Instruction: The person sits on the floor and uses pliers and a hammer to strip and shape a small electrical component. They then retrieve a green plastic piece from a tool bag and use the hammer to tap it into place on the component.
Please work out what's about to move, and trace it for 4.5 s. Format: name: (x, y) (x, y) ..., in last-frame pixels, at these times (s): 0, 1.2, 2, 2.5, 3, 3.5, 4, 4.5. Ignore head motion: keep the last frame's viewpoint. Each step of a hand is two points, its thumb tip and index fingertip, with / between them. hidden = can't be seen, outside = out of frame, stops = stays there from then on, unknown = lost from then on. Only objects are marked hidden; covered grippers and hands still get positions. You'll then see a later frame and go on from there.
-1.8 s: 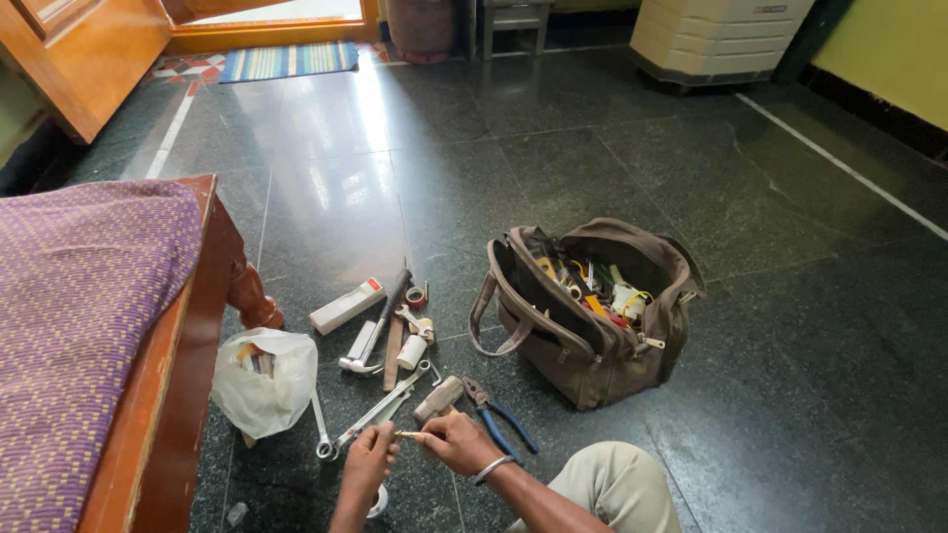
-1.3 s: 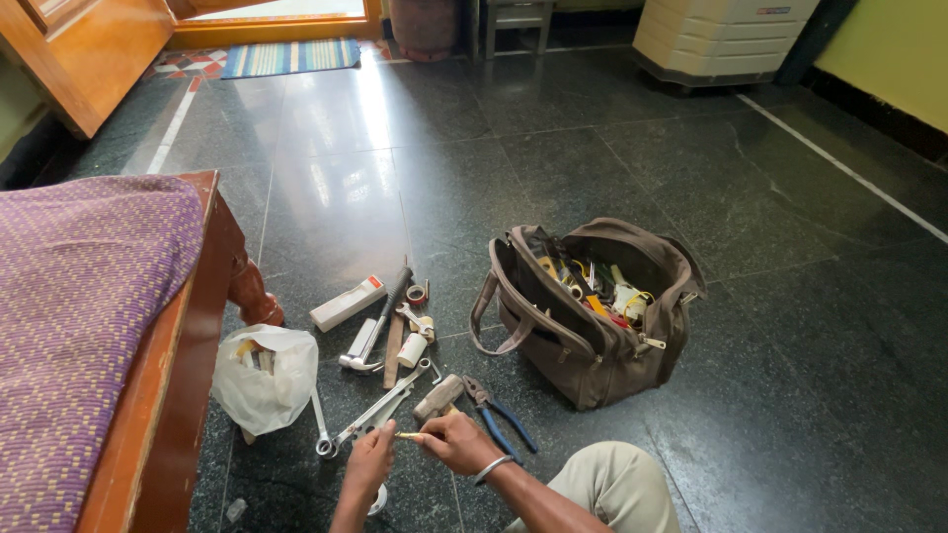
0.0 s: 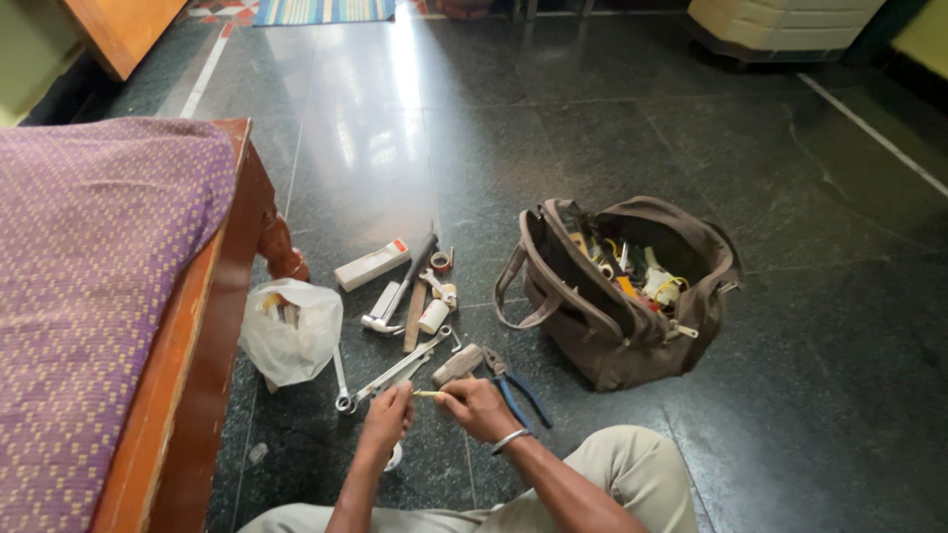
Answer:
small brass bolt-like component: (427, 394) (431, 394) (435, 394) (432, 393) (445, 334) (450, 285) (442, 324) (422, 306)
left hand: (407, 384)/(410, 406) (415, 386)/(418, 402) (420, 393)/(421, 395) (417, 388)/(419, 400) (427, 328)/(422, 337) (418, 271)/(419, 269) (393, 329)/(395, 303) (364, 285)/(385, 287)
right hand: (439, 397)/(445, 400) (441, 397)/(441, 392) (443, 398)/(443, 391) (443, 397)/(441, 391) (454, 342)/(451, 340) (469, 300)/(467, 285) (466, 327)/(482, 285) (442, 325)/(463, 295)

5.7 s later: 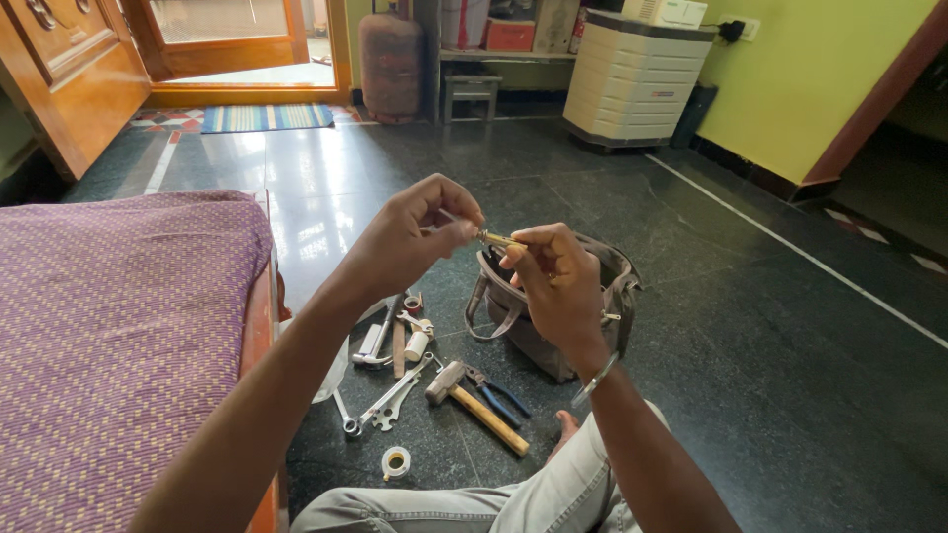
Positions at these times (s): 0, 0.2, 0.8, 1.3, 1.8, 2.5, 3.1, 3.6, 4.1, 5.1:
small brass bolt-like component: (499, 240) (498, 244) (499, 247) (499, 251) (495, 253) (499, 250) (497, 253) (495, 259) (500, 263) (536, 302)
left hand: (471, 230)/(470, 222) (475, 240)/(466, 237) (476, 245)/(470, 239) (484, 253)/(481, 240) (480, 226)/(462, 265) (482, 236)/(475, 248) (481, 242)/(471, 254) (479, 265)/(473, 252) (481, 263)/(472, 255) (475, 268)/(469, 263)
right hand: (509, 249)/(517, 239) (508, 250)/(515, 242) (513, 256)/(516, 247) (510, 258)/(515, 250) (507, 261)/(510, 252) (510, 260)/(513, 254) (510, 258)/(510, 257) (514, 259)/(510, 270) (513, 264)/(511, 264) (543, 282)/(545, 288)

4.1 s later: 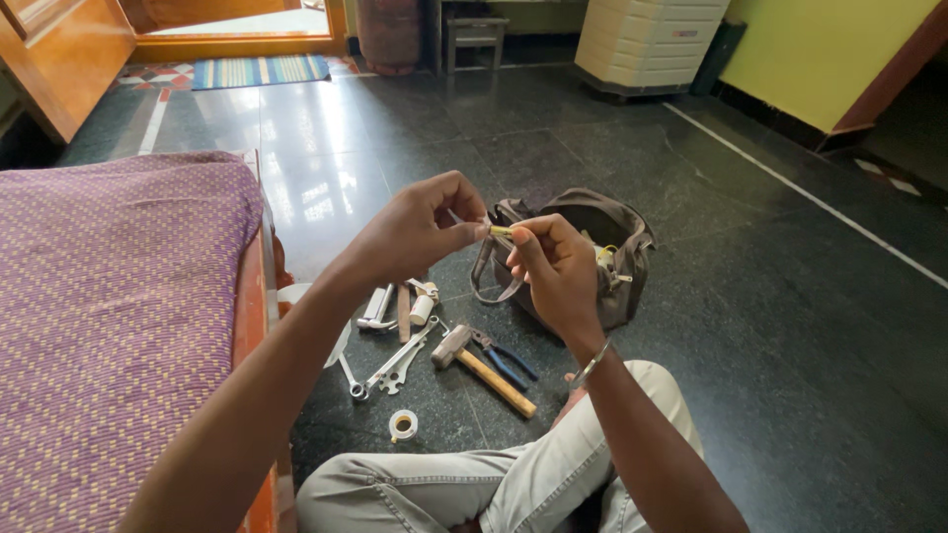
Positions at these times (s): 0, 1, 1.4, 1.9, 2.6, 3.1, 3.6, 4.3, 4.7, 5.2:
small brass bolt-like component: (502, 231) (541, 271) (597, 308) (613, 228) hidden hidden hidden hidden hidden hidden
left hand: (483, 232)/(472, 223) (477, 237)/(470, 232) (416, 330)/(421, 306) (430, 353)/(423, 340) (416, 349)/(411, 336) (443, 307)/(436, 283) (556, 316)/(555, 301) (410, 381)/(402, 381) (426, 400)/(400, 393) (424, 386)/(403, 379)
right hand: (517, 232)/(514, 232) (549, 250)/(551, 256) (596, 289)/(601, 290) (631, 237)/(637, 224) (565, 291)/(563, 295) (552, 301)/(551, 307) (546, 308)/(547, 313) (530, 308)/(532, 310) (483, 356)/(484, 351) (481, 333)/(486, 308)

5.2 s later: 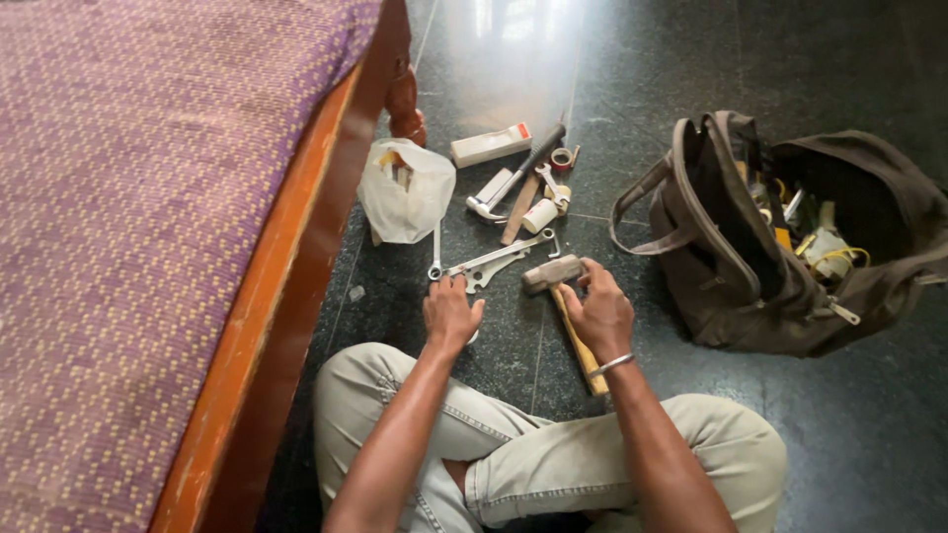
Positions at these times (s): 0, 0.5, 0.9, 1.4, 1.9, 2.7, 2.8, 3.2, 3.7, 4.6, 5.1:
small sledgehammer with wooden handle: (566, 314) (566, 314) (566, 314) (563, 310) (557, 319) (555, 325) (555, 326) (554, 325) (561, 322) (565, 349) (565, 349)
silver hex key: (557, 244) (557, 244) (557, 244) (557, 244) (557, 244) (560, 258) (561, 259) (585, 236) (621, 252) (649, 234) (615, 284)
left hand: (482, 303)/(465, 285) (467, 281)/(456, 278) (471, 282)/(462, 274) (489, 310)/(479, 287) (505, 308)/(496, 285) (553, 256)/(553, 257) (556, 255)/(553, 255) (567, 245)/(569, 249) (607, 261)/(611, 263) (628, 230)/(635, 234) (596, 281)/(605, 286)
right hand: (562, 286)/(583, 259) (611, 265)/(653, 245) (568, 292)/(586, 275) (550, 324)/(568, 306) (551, 334)/(575, 322) (548, 346)/(566, 331) (546, 346)/(565, 331) (543, 345)/(564, 333) (547, 338)/(555, 325) (733, 260)/(754, 254) (819, 214)/(829, 207)

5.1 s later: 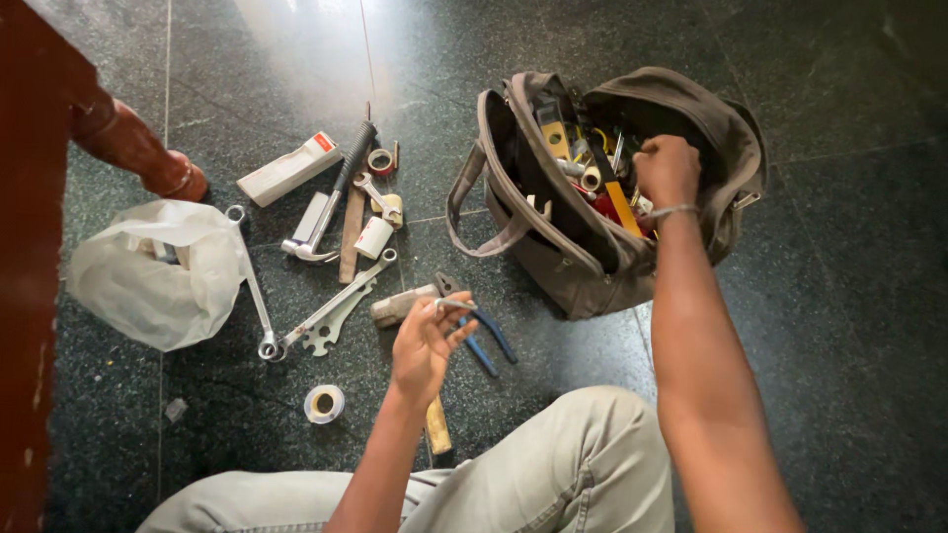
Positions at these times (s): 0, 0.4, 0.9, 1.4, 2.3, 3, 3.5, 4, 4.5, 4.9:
silver hex key: (452, 303) (438, 316) (439, 318) (436, 315) (413, 324) (334, 376) hidden hidden hidden (382, 361)
hex key set in green holder: hidden hidden hidden (624, 122) (676, 149) (391, 317) (365, 345) (369, 342) (371, 349) (364, 343)
left hand: (430, 307)/(442, 308) (414, 321)/(424, 325) (416, 322)/(425, 326) (413, 319)/(422, 323) (386, 318)/(407, 326) (299, 358)/(350, 357) (364, 362)/(376, 359) (362, 355)/(374, 363) (370, 367)/(375, 372) (371, 361)/(375, 363)
right hand: (637, 155)/(645, 145) (617, 162)/(635, 152) (622, 151)/(633, 142) (665, 131)/(660, 122) (707, 173)/(695, 163) (415, 335)/(401, 312) (383, 368)/(375, 356) (398, 360)/(389, 347) (387, 381)/(384, 374) (393, 364)/(389, 350)

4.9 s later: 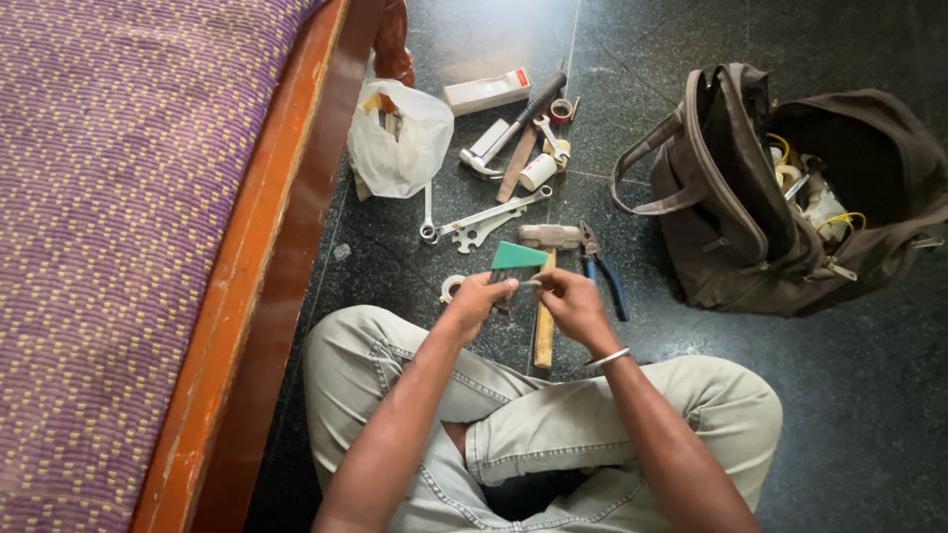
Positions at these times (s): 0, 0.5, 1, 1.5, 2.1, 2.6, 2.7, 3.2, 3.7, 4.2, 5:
silver hex key: (532, 283) (552, 246) hidden hidden hidden hidden hidden hidden hidden hidden hidden
hex key set in green holder: (514, 266) (517, 269) (521, 269) (526, 264) (536, 276) (539, 279) (539, 279) (533, 276) (541, 288) (545, 292) (541, 297)
left hand: (515, 283)/(516, 288) (516, 286)/(513, 292) (486, 249)/(509, 284) (515, 276)/(518, 273) (523, 285)/(527, 280) (525, 288)/(529, 284) (525, 287)/(530, 284) (529, 294)/(524, 278) (536, 303)/(538, 282) (537, 306)/(543, 285) (528, 287)/(547, 284)
right hand: (537, 290)/(536, 279) (554, 281)/(558, 252) (535, 287)/(535, 288) (541, 279)/(537, 276) (555, 271)/(548, 271) (555, 272)/(552, 279) (555, 271)/(551, 280) (575, 267)/(567, 262) (573, 258)/(570, 258) (583, 255)/(572, 251) (585, 256)/(567, 257)

